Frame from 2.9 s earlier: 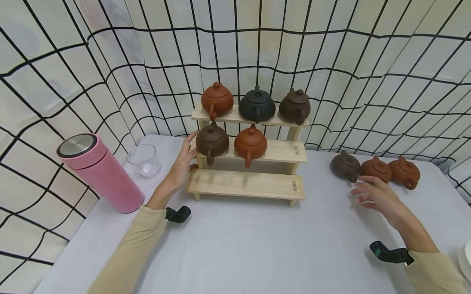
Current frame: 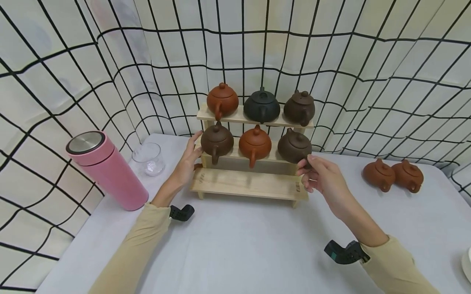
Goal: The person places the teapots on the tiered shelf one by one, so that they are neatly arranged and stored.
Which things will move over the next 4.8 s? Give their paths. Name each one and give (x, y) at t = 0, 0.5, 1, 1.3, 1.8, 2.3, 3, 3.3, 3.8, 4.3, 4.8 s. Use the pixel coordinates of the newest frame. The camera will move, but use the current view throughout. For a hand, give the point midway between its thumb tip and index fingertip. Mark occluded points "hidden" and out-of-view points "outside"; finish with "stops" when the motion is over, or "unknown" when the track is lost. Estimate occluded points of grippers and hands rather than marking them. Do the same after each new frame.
reddish-brown clay teapot: (379, 174) (379, 174) (379, 174) (379, 174) (379, 174) (379, 174) (376, 173) (375, 173) (364, 156) (327, 137) (224, 178)
right hand: (292, 163) (283, 163) (284, 162) (312, 156) (385, 168) (377, 187) (351, 174) (352, 174) (349, 166) (321, 163) (232, 206)

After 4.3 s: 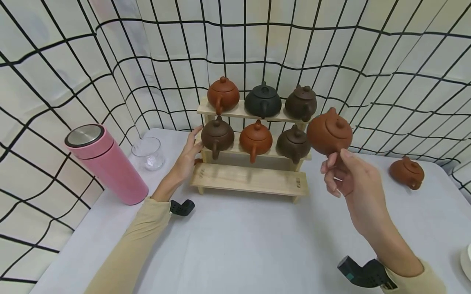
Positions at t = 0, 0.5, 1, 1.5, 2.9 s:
reddish-brown clay teapot: (330, 133) (225, 173) (217, 184) (219, 174) (212, 172)
right hand: (322, 159) (233, 202) (216, 206) (210, 194) (245, 202)

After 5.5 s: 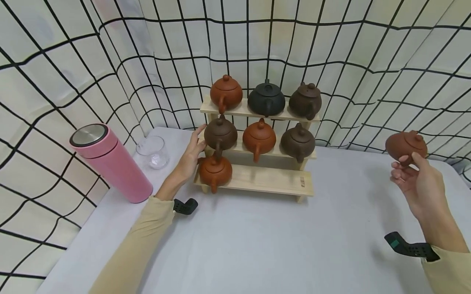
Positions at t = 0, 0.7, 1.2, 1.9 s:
reddish-brown clay teapot: hidden (315, 161) (282, 184) (278, 175)

